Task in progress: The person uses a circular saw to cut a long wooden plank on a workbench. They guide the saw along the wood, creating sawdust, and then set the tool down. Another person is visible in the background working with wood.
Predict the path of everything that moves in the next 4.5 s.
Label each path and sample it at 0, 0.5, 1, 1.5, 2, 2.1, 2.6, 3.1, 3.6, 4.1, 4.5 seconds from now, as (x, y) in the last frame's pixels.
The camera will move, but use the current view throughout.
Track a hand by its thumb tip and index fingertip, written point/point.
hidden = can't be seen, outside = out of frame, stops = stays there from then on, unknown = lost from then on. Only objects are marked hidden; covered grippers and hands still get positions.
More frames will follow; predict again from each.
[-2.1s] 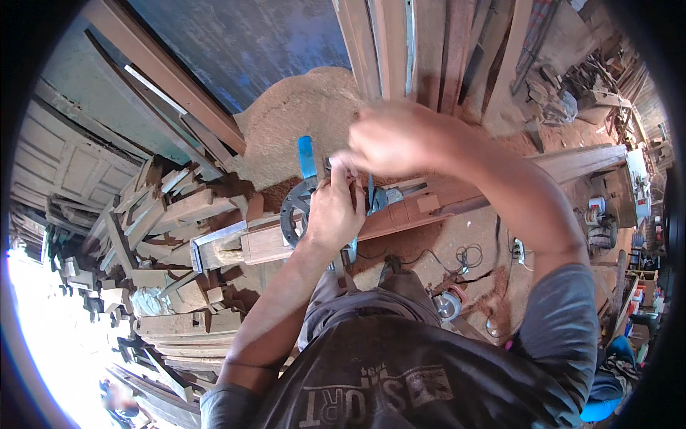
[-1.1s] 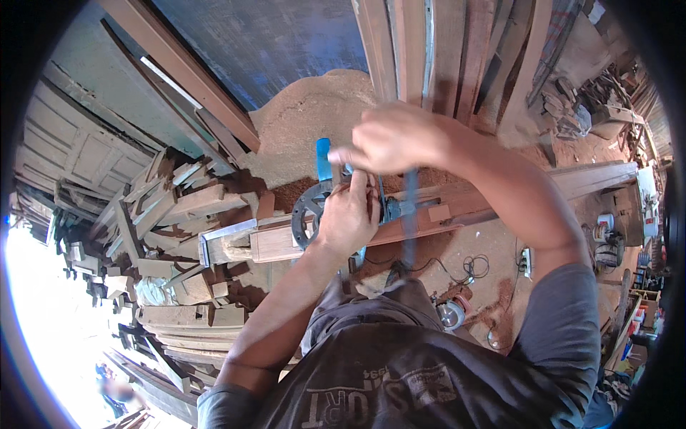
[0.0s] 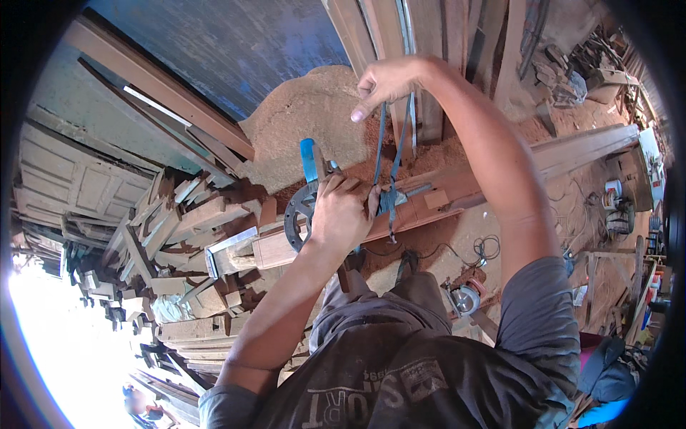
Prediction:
dark rubber strap: (394, 166) (376, 187) (337, 163) (366, 163) (387, 201) (388, 203) (381, 203) (394, 190) (415, 168) (377, 204) (407, 207)
right hand: (360, 125)/(385, 110) (340, 157)/(317, 151) (348, 173)/(332, 165) (359, 113)/(361, 111) (353, 176)/(351, 177) (359, 189)/(355, 183) (375, 249)/(401, 234) (328, 160)/(352, 171) (407, 148)/(425, 155) (365, 210)/(363, 209) (422, 224)/(446, 216)

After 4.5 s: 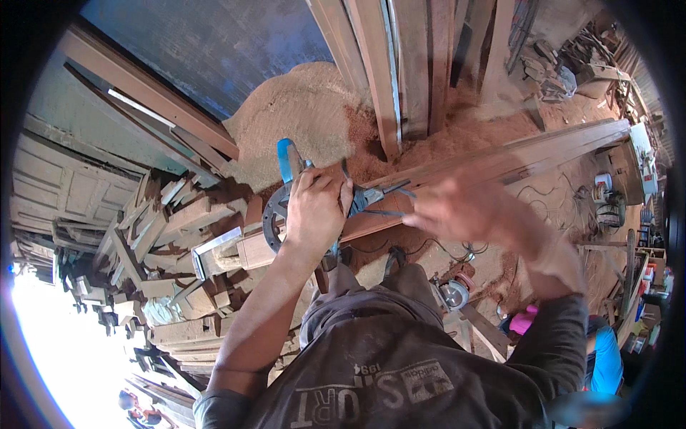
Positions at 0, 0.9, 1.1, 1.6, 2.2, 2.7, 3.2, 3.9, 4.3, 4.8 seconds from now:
dark rubber strap: (386, 206) (358, 201) (354, 175) (362, 209) (372, 203) (369, 205) (367, 207) (350, 181) (354, 203) (344, 198)
left hand: (348, 183)/(341, 183) (347, 183)/(343, 181) (347, 188)/(343, 185) (348, 188)/(342, 186) (348, 187)/(344, 185) (339, 190)/(336, 180) (339, 188)/(336, 184) (339, 185)/(335, 182) (367, 199)/(340, 188) (359, 194)/(344, 183)
right hand: (401, 223)/(427, 214) (368, 195)/(402, 194) (321, 152)/(355, 144) (367, 225)/(369, 237) (343, 199)/(340, 197) (334, 230)/(365, 221) (337, 176)/(331, 189) (306, 148)/(342, 153) (349, 191)/(350, 201) (359, 215)/(381, 202)

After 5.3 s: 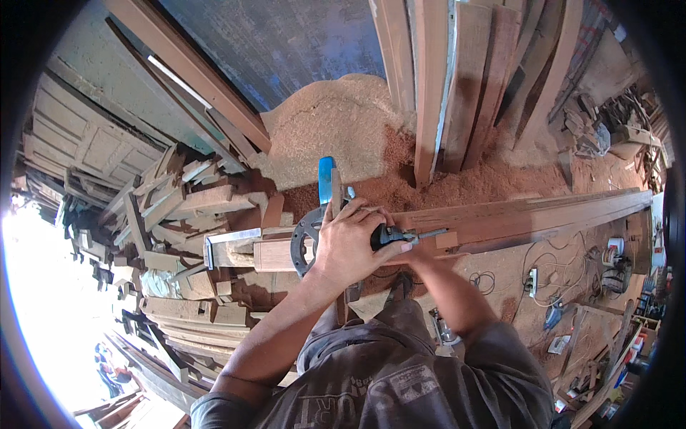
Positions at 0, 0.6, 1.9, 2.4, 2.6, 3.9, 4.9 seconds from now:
blue electric router: (323, 237) (323, 238) (334, 240) (331, 237) (329, 238) (347, 250) (336, 246)
dark rubber strap: (382, 236) (389, 238) (400, 248) (403, 237) (402, 236) (398, 223) (397, 240)
left hand: (403, 244)/(383, 222) (402, 241)/(383, 217) (392, 238)/(398, 230) (393, 237)/(396, 230) (393, 235)/(396, 230) (379, 218)/(384, 217) (386, 233)/(390, 228)
right hand: (378, 215)/(372, 221) (394, 276)/(413, 262) (399, 260)/(405, 246) (410, 241)/(414, 234) (404, 244)/(410, 237) (385, 239)/(396, 231) (394, 247)/(403, 244)

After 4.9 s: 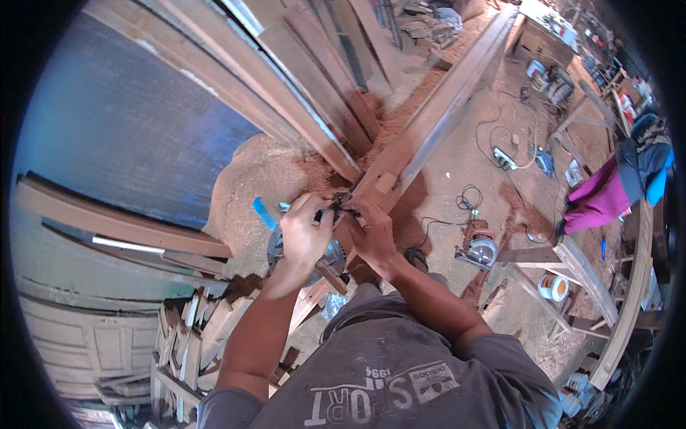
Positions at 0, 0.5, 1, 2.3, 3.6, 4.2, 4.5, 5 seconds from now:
blue electric router: (303, 249) (301, 249) (300, 248) (318, 248) (334, 225) (517, 224) (495, 257) (497, 246)
dark rubber strap: (339, 208) (334, 209) (337, 208) (293, 196) hidden (488, 190) hidden hidden
black power cord with white plug: (468, 198) (468, 198) (468, 198) (468, 198) (468, 198) (486, 210) (521, 175) (544, 132)
left hand: (326, 209)/(325, 204) (325, 208)/(324, 202) (327, 210)/(328, 203) (304, 198)/(289, 200) (279, 186)/(292, 200) (447, 279)/(445, 270) (495, 181)/(493, 174) outside
right hand: (343, 215)/(347, 207) (343, 213)/(343, 202) (346, 216)/(343, 206) (365, 229)/(356, 243) (364, 258)/(355, 261) (518, 260)/(512, 259) (502, 283)/(499, 283) (505, 268)/(500, 269)

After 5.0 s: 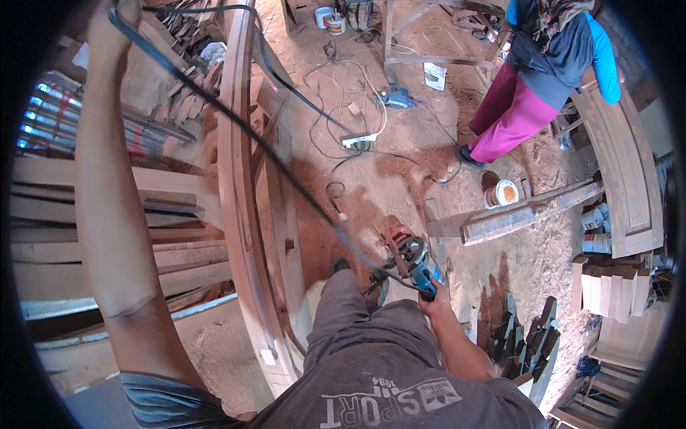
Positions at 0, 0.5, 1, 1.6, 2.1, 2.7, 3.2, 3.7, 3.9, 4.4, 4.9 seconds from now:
blue electric router: (412, 261) (390, 191) (396, 192) (385, 182) stops
black power cord with white plug: (338, 204) (323, 154) (326, 143) (326, 166) (326, 165) (344, 194) (318, 197) (358, 210) (345, 209) (357, 209) (360, 212)
left hand: outside (209, 24)/(220, 15) (314, 149)/(303, 145) (320, 200)/(326, 190) (302, 144)/(305, 156) (300, 168)/(315, 179) (333, 186)/(340, 190) (353, 196)/(359, 198) stops
right hand: (433, 275)/(430, 278) (407, 192)/(403, 195) (407, 198)/(404, 202) (351, 155)/(344, 162) (317, 181)/(302, 190) (317, 203)/(317, 213) (363, 169)/(364, 172) (353, 160)/(357, 157) (350, 152)/(355, 145) (353, 147)/(354, 138) (354, 147)/(363, 148)

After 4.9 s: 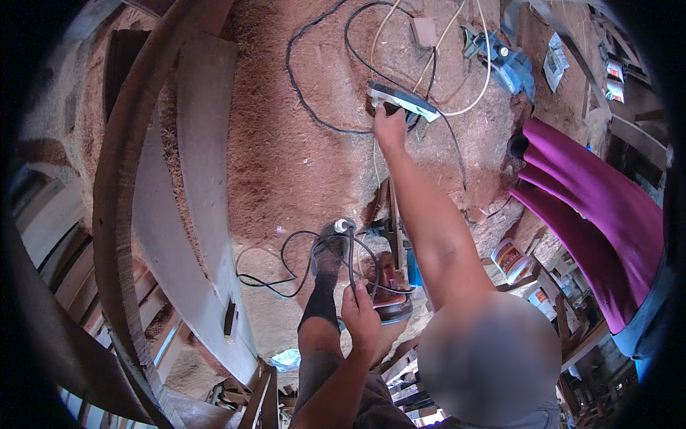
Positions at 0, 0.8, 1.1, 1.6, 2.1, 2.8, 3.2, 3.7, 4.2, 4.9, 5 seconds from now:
black power cord with white plug: (342, 226) (346, 224) (345, 228) (346, 224) (345, 228) (341, 230) (343, 230) (334, 203) (345, 137) (352, 156) (356, 161)
white power strip: (404, 102) (388, 129) (386, 125) (386, 116) (365, 123) (375, 134) (366, 128) stops
white plug with cream cord: (377, 103) (369, 150) (366, 144) (367, 134) (353, 143) (374, 177) (365, 179) (354, 182) stops
left hand: (358, 285)/(366, 283) (365, 285)/(373, 285) (365, 286)/(372, 286) (365, 280)/(374, 288) (371, 284)/(378, 286) (366, 284)/(376, 285) (368, 285)/(375, 280) (379, 286)/(378, 277) (374, 284)/(361, 270) (370, 284)/(358, 270) (367, 285)/(358, 271)
right hand: (381, 106)/(395, 110) (366, 155)/(378, 146) (355, 146)/(371, 141) (356, 135)/(373, 129) (347, 153)/(358, 131) (343, 199)/(349, 193) (340, 170)/(347, 170) (345, 188)/(343, 200) (344, 143)/(355, 135) (341, 133)/(344, 136) (342, 132)/(345, 135)

